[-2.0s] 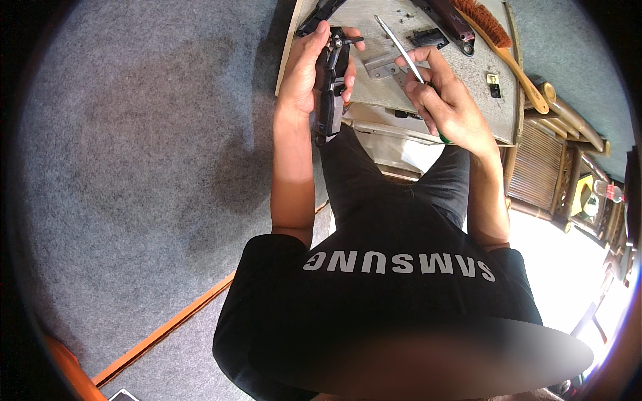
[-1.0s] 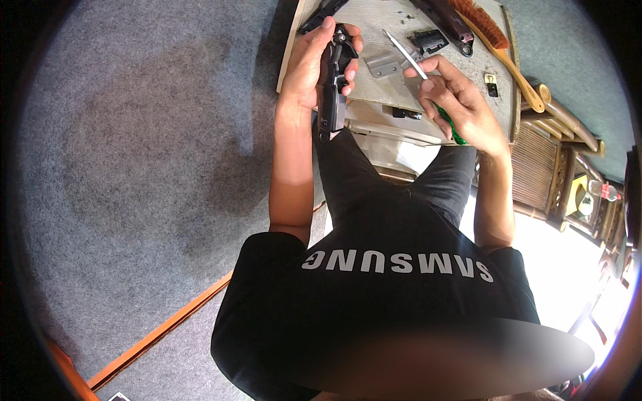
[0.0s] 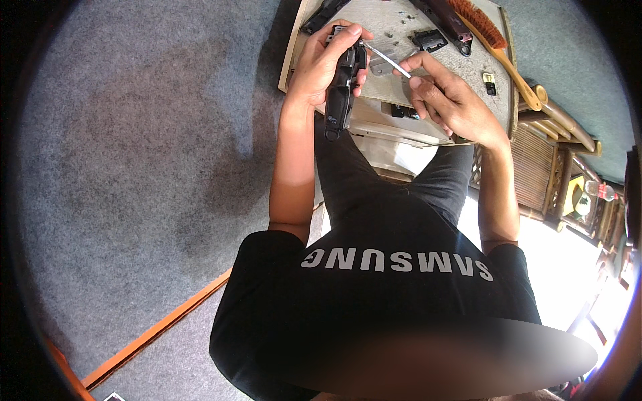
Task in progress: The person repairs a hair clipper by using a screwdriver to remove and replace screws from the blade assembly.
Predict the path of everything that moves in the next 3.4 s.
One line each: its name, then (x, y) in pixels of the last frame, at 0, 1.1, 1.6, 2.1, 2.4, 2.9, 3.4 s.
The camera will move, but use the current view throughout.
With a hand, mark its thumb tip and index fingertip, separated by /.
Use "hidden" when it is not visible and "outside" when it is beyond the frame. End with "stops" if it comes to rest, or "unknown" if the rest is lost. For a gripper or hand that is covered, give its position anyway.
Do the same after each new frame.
green screwdriver handle: hidden hidden (504, 104) (486, 121) (502, 96) (488, 126) hidden
metal screwdriver shaft: (389, 61) (401, 68) (394, 56) (402, 66) (393, 55) (406, 70) (398, 60)
left hand: (356, 27)/(369, 41) (382, 49)/(382, 53) (380, 42)/(378, 44) (388, 49)/(386, 51) (382, 43)/(381, 45) (387, 49)/(386, 52) (379, 42)/(380, 47)
right hand: (414, 80)/(402, 74) (429, 82)/(413, 63) (422, 74)/(410, 51) (414, 79)/(423, 95) (415, 68)/(412, 56) (415, 81)/(423, 100) (414, 71)/(414, 78)

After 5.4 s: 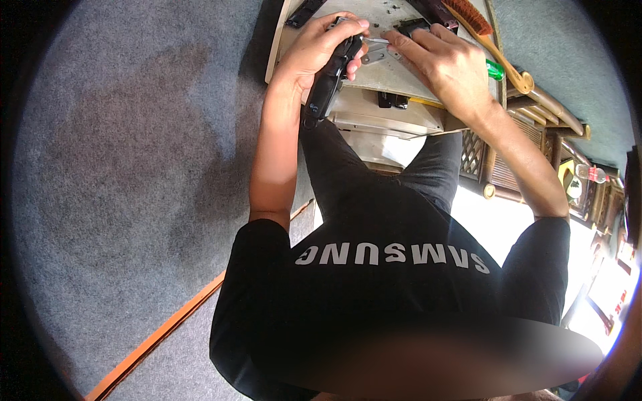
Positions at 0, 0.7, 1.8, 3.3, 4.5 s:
black hair clipper: (330, 73) (332, 73) (340, 77) (344, 70) (346, 67)
green screwdriver handle: (491, 69) hidden hidden hidden (420, 130)
metal screwdriver shaft: (379, 40) (369, 36) (384, 31) (396, 24) (407, 53)
left hand: (364, 24)/(367, 33) (349, 8)/(362, 34) (371, 20)/(384, 28) (358, 25)/(370, 28) (350, 20)/(364, 25)
right hand: (410, 54)/(395, 36) (366, 48)/(366, 41) (372, 53)/(375, 47) (396, 41)/(402, 31) (420, 69)/(398, 76)

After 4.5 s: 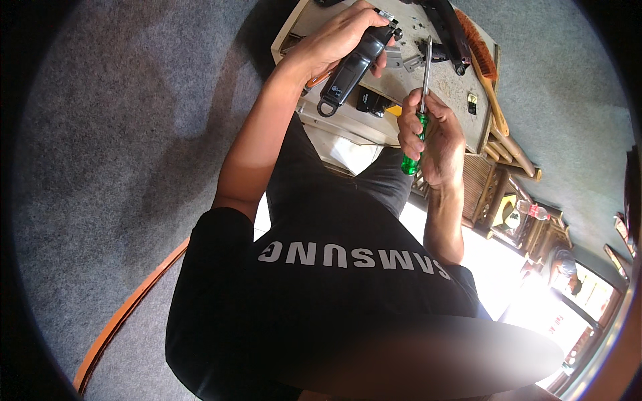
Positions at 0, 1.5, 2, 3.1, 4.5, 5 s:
black hair clipper: (358, 63) (344, 59) (343, 52) (358, 57) (361, 66) (358, 63)
green screwdriver handle: (414, 145) (387, 111) (382, 166) (455, 88) (418, 72) (443, 70)
metal screwdriver shaft: (426, 73) (390, 41) (386, 69) (461, 77) (436, 81) (459, 67)
left hand: (386, 22)/(392, 31) (391, 23)/(406, 29) (375, 1)/(389, 13) (364, 11)/(382, 20) (372, 20)/(378, 20) (365, 16)/(376, 20)
right hand: (433, 91)/(410, 91) (402, 64)/(379, 74) (383, 133)/(364, 148) (429, 54)/(428, 60) (395, 39)/(400, 39) (425, 35)/(415, 41)

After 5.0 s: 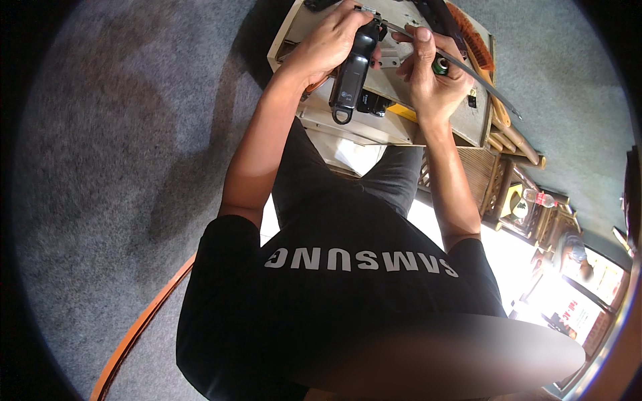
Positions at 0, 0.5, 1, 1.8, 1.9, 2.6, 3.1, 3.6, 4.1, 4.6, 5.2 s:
green screwdriver handle: (440, 66) (436, 55) (444, 66) (439, 55) (430, 59) (440, 61) (414, 69) (446, 63) (437, 56) (452, 63) (446, 55)
metal screwdriver shaft: (456, 62) (455, 50) (459, 62) (459, 47) (455, 55) (458, 56) (433, 83) (460, 56) (457, 50) (467, 57) (462, 46)
left hand: (359, 17)/(370, 20) (361, 20)/(368, 18) (362, 21)/(373, 25) (365, 21)/(375, 24) (365, 21)/(375, 25) (370, 21)/(380, 28) stops
right hand: (420, 33)/(410, 39) (413, 25)/(408, 30) (415, 37)/(411, 38) (406, 29)/(405, 34) (399, 33)/(400, 36) (415, 32)/(409, 36) (393, 42)/(395, 40) (425, 31)/(414, 38) (409, 28)/(404, 38) (433, 30)/(421, 39) (420, 27)/(409, 39)

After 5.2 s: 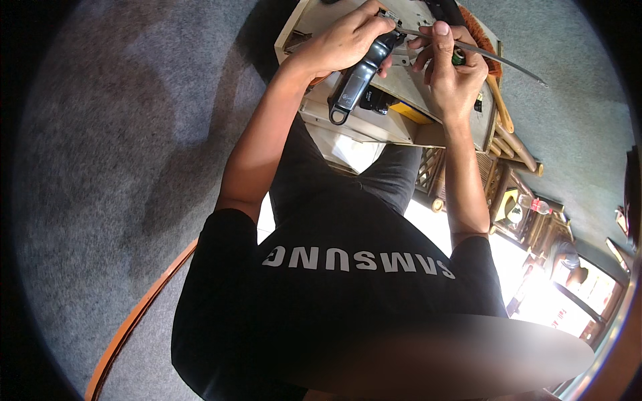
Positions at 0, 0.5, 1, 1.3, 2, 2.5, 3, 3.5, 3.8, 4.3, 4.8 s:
green screwdriver handle: (457, 57) (468, 70) (452, 68) (455, 65) (454, 89) (447, 90) (449, 82) (424, 80) (455, 78) (447, 76) (427, 79)
metal screwdriver shaft: (475, 49) (484, 67) (474, 68) (473, 63) (469, 88) (467, 98) (463, 82) (439, 95) (470, 76) (468, 79) (445, 94)
right hand: (434, 27)/(421, 38) (452, 38)/(437, 41) (431, 36)/(421, 41) (436, 34)/(425, 40) (438, 57)/(433, 60) (431, 60)/(430, 61) (430, 51)/(425, 54) (398, 50)/(403, 47) (439, 48)/(432, 47) (427, 44)/(420, 47) (403, 47)/(406, 46)

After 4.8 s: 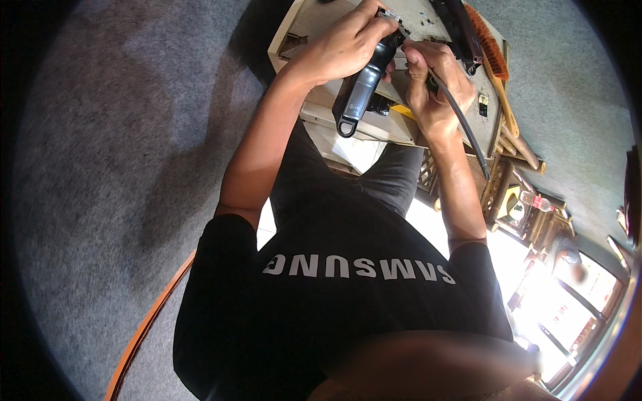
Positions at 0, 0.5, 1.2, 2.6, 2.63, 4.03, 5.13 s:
green screwdriver handle: (433, 85) (445, 81) (489, 100) (480, 118) (480, 118) (469, 117) (476, 111)
metal screwdriver shaft: (452, 102) (495, 65) (460, 39) (431, 68) (431, 68) (436, 66) (431, 62)
left hand: (381, 21)/(385, 17) (389, 21)/(398, 31) (394, 22)/(403, 35) (387, 25)/(412, 35) (387, 25)/(412, 35) (395, 28)/(405, 37) (396, 23)/(400, 37)
right hand: (409, 51)/(411, 49) (459, 46)/(445, 54) (463, 77)/(466, 59) (449, 101)/(443, 84) (449, 102)/(443, 85) (454, 97)/(462, 98) (448, 90)/(450, 88)

